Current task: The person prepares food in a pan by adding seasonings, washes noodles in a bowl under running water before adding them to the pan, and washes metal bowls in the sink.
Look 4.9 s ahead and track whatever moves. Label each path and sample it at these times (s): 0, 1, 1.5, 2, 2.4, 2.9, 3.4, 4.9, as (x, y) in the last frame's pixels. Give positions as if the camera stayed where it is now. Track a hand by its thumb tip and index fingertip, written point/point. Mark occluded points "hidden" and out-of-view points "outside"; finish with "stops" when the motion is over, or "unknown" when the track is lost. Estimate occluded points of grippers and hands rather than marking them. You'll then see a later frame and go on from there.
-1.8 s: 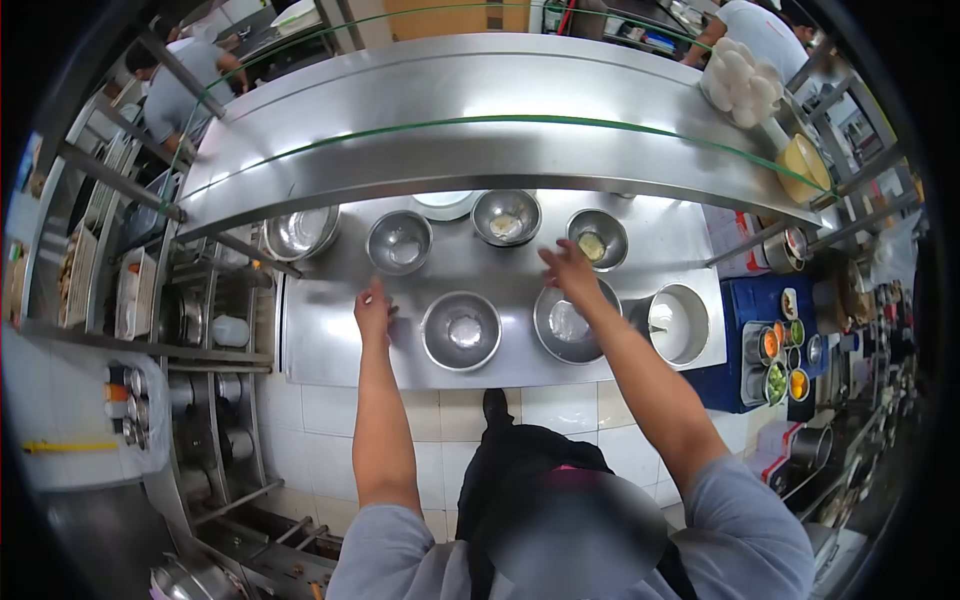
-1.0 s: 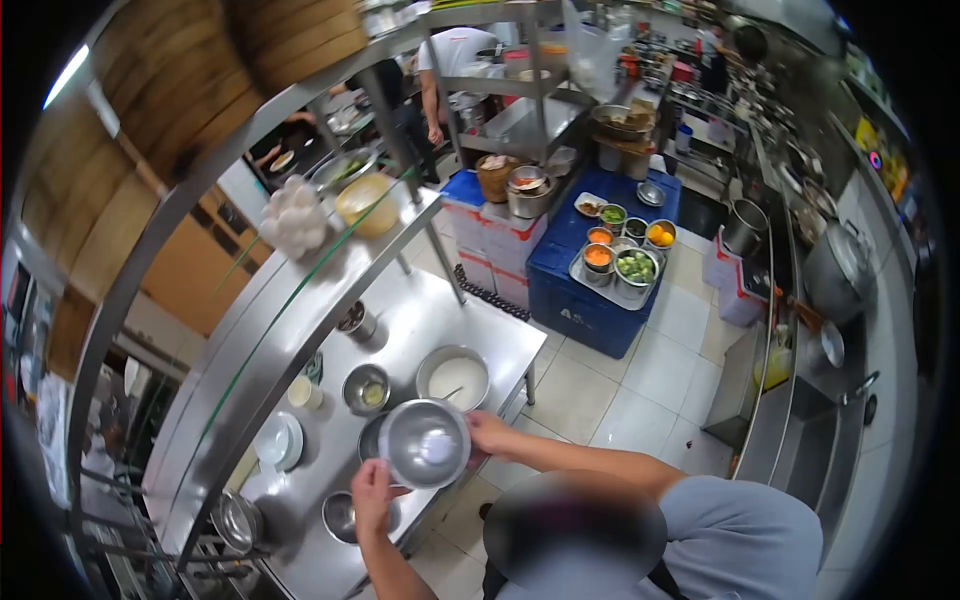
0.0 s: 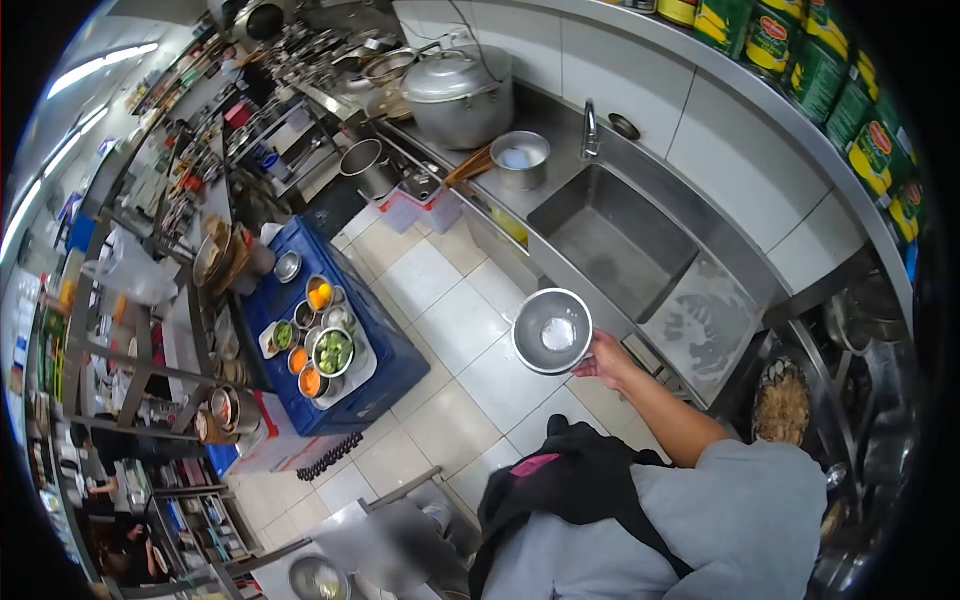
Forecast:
small steel bowl: (552, 331) (615, 218) (592, 199) (595, 196) (599, 208) (601, 208) (576, 139) (557, 135)
steel mixing bowl: hidden (606, 222) hidden hidden hidden (595, 208) (600, 186) (603, 187)
small steel bowl with yellow residue: (318, 580) (518, 177) stops
faucet handle: (586, 145) (582, 147) (592, 171) stops
left hand: (314, 599)/outside (581, 148)/(588, 135) (600, 189)/(603, 185) (600, 205)/(602, 196) (598, 208)/(606, 198) (579, 188)/(580, 179) (563, 136)/(567, 131) (598, 177)/(599, 171)
right hand: (581, 340)/(574, 336) (613, 235)/(616, 235) (601, 216)/(600, 218) (605, 210)/(602, 209) (609, 219)/(608, 215) (609, 217)/(611, 215) (609, 192)/(610, 187) (608, 197)/(627, 201)

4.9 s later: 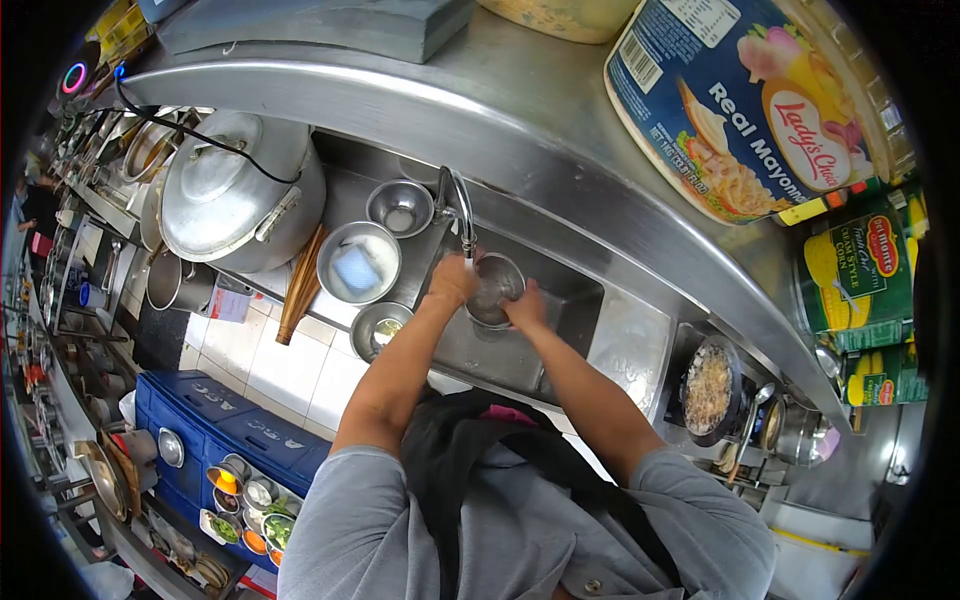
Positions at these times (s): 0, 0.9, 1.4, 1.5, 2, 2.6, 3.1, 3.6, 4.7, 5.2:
steel mixing bowl: (492, 289) (527, 264) (475, 287) (506, 279) (532, 274) (480, 298) (496, 306) (555, 271) (588, 299) (487, 304)
steel mixing bowl: hidden hidden hidden (453, 273) (504, 332) (479, 310) hidden hidden hidden hidden
small steel bowl with yellow residue: (381, 331) (381, 331) (381, 331) (381, 331) (381, 331) (381, 331) (381, 331) (385, 335) (481, 289) (476, 282)
left hand: (478, 269)/(476, 256) (454, 271)/(459, 266) (442, 258)/(428, 268) (435, 265)/(425, 271) (481, 339)/(487, 337) (454, 285)/(453, 286) (481, 288)/(479, 279) (395, 316)/(391, 308) (466, 308)/(471, 305) (450, 289)/(449, 273)
right hand: (500, 296)/(521, 284) (552, 273)/(556, 272) (494, 271)/(494, 271) (531, 265)/(531, 257) (556, 283)/(553, 265) (506, 300)/(499, 291) (521, 299)/(518, 296) (579, 279)/(577, 243) (614, 318)/(619, 283) (512, 290)/(502, 287)

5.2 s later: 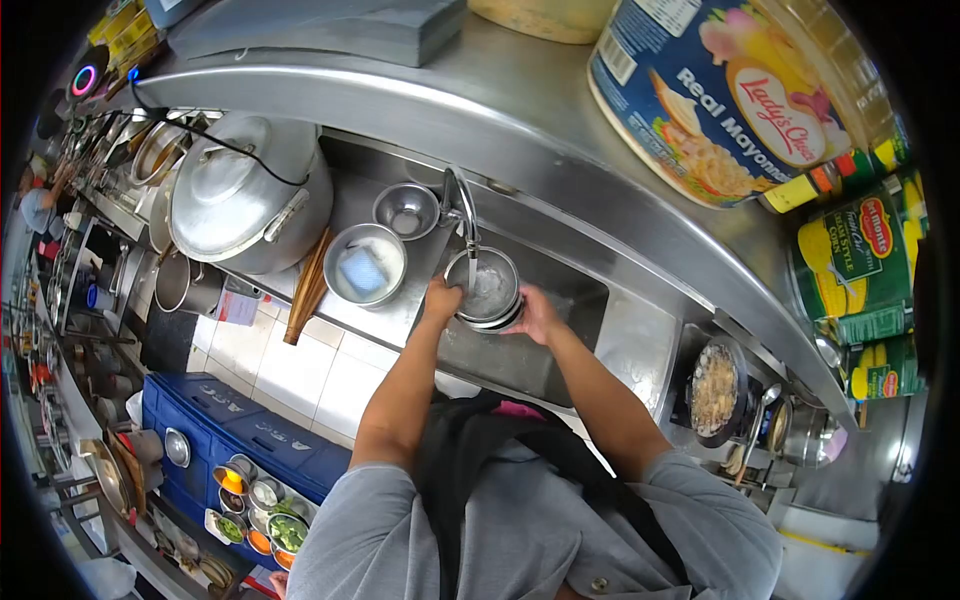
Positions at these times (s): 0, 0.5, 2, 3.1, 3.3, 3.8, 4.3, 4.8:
small steel bowl with yellow residue: (482, 283) (478, 276) (486, 292) (487, 311) (488, 311) (487, 312) (492, 298) (497, 289)
left hand: (456, 290)/(455, 274) (468, 288)/(465, 266) (466, 305)/(453, 295) (494, 288)/(490, 274) (494, 289)/(488, 275) (484, 287)/(487, 274) (466, 274)/(472, 262) (503, 313)/(509, 302)
right hand: (517, 290)/(507, 287) (495, 280)/(501, 284) (500, 299)/(501, 287) (509, 318)/(506, 314) (506, 318)/(508, 316) (506, 317)/(504, 312) (508, 290)/(505, 292) (513, 276)/(516, 279)

